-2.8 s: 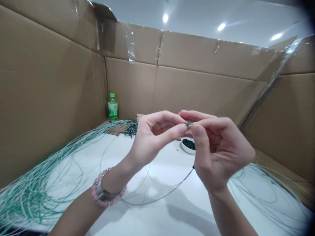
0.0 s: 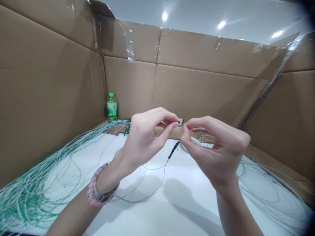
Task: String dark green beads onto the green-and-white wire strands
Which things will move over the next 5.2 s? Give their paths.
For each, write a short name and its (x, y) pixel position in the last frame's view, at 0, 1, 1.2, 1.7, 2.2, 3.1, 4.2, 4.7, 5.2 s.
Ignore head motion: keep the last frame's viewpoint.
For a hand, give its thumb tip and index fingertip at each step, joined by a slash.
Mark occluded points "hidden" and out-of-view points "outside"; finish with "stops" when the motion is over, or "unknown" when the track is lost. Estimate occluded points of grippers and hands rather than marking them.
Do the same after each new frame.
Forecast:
green-and-white wire strand with beads: (163, 180) (163, 180) (163, 179) (163, 180) (163, 180) (163, 180) (167, 185) (168, 188) (169, 180)
left hand: (176, 124)/(180, 126) (176, 125)/(181, 127) (176, 124)/(181, 128) (177, 125)/(182, 129) (176, 125)/(182, 129) (176, 125)/(182, 129) (175, 125)/(177, 127) (173, 127)/(176, 132) (175, 127)/(174, 133)
right hand: (189, 128)/(188, 134) (188, 130)/(187, 135) (188, 131)/(187, 135) (189, 129)/(188, 135) (191, 130)/(190, 135) (191, 130)/(191, 135) (183, 129)/(179, 126) (180, 131)/(179, 132) (180, 137)/(184, 140)

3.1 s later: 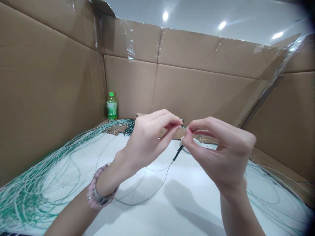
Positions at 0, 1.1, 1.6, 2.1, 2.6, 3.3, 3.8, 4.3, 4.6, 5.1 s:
green-and-white wire strand with beads: (164, 182) (168, 187) (169, 190) (170, 181) (172, 184) (164, 173) (170, 174) (167, 172) stops
dark green bead: (183, 124) (180, 124) hidden hidden hidden hidden (190, 122) (186, 117) (186, 120) (187, 120)
left hand: (177, 126)/(184, 130) (176, 125)/(178, 128) (174, 127)/(177, 133) (176, 128)/(175, 133) (174, 128)/(174, 134) (185, 130)/(181, 128) (189, 131)/(190, 136) (186, 125)/(184, 131) (185, 127)/(184, 135) (183, 126)/(184, 131)
right hand: (193, 131)/(192, 136) (184, 129)/(181, 127) (181, 132)/(180, 132) (181, 138)/(185, 141) (180, 141)/(181, 149) (185, 121)/(184, 124) (191, 116)/(191, 122) (186, 121)/(183, 122) (185, 120)/(184, 123) (187, 118)/(185, 122)

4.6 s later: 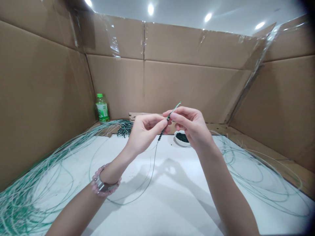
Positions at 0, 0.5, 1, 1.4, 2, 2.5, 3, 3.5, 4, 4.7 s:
green-and-white wire strand with beads: (154, 167) (153, 167) (152, 168) (150, 168) (145, 166) (150, 166) (152, 167) (155, 167) (156, 169) (155, 165)
dark green bead: (170, 115) (171, 114) (171, 114) (179, 109) hidden hidden hidden hidden hidden hidden
left hand: (169, 121)/(169, 129) (167, 121)/(169, 125) (167, 121)/(169, 126) (167, 124)/(166, 128) (154, 123)/(153, 127) (159, 115)/(158, 117) (164, 117)/(164, 119) (167, 121)/(166, 124) (172, 124)/(172, 129) (163, 120)/(164, 121)
right hand: (169, 115)/(168, 117) (171, 112)/(169, 116) (167, 118)/(168, 121) (174, 111)/(176, 115) (166, 123)/(166, 126) (153, 134)/(152, 131) (162, 116)/(161, 117) (171, 109)/(170, 110) (179, 107)/(179, 107) (169, 110)/(167, 110)

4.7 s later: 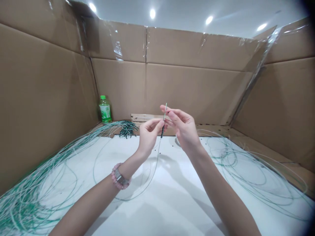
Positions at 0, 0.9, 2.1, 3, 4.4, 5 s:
green-and-white wire strand with beads: (157, 165) (159, 172) (157, 171) (159, 174) stops
dark green bead: (167, 113) hidden (160, 122) (162, 126) (164, 126) (164, 126)
left hand: (165, 121)/(166, 122) (163, 122)/(167, 120) (163, 121)/(160, 122) (163, 127)/(162, 127) (166, 130)/(164, 128) (167, 129)/(164, 129)
right hand: (170, 112)/(168, 112) (164, 120)/(163, 120) (170, 122)/(170, 125) (169, 132)/(170, 133) (170, 132)/(170, 131) (172, 134)/(172, 133)

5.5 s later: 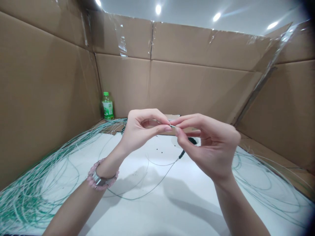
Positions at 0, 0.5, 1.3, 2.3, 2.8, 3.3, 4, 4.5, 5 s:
green-and-white wire strand with beads: (165, 176) (166, 177) (164, 178) (166, 180) (168, 183) (162, 178) (160, 176) (162, 174) (163, 174)
dark green bead: (170, 125) (171, 123) (172, 125) (175, 129) (176, 131) hidden hidden hidden hidden
left hand: (173, 130)/(170, 128) (174, 126)/(173, 125) (174, 128)/(173, 129) (174, 132)/(176, 133) (178, 132)/(176, 135) (171, 127)/(169, 132) (167, 124)/(165, 130) (160, 139)/(160, 138) (157, 149)/(157, 152)
right hand: (177, 133)/(177, 134) (181, 126)/(179, 125) (180, 132)/(178, 132) (183, 135)/(179, 136) (183, 135)/(178, 137) (174, 130)/(171, 129) (172, 132)/(168, 129) (174, 121)/(175, 122) (175, 120)/(179, 123)

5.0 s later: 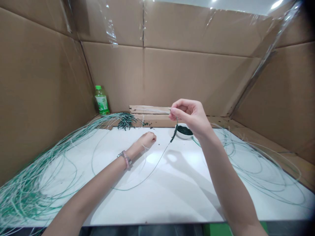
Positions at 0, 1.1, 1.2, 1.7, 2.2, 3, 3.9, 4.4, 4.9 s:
left hand: (154, 142)/(155, 144) (162, 109)/(160, 109) (162, 108)/(161, 109) (164, 108)/(162, 110) (164, 109)/(162, 110) (165, 108)/(162, 109) (166, 109)/(169, 110) (170, 111)/(170, 113) (169, 114)/(169, 112)
right hand: (169, 111)/(173, 113) (168, 118)/(169, 119) (169, 118)/(170, 119) (170, 118)/(170, 119) (171, 118)/(173, 120) (170, 120)/(171, 121) (169, 117)/(170, 118) (172, 118)/(173, 119) (172, 118)/(172, 119)

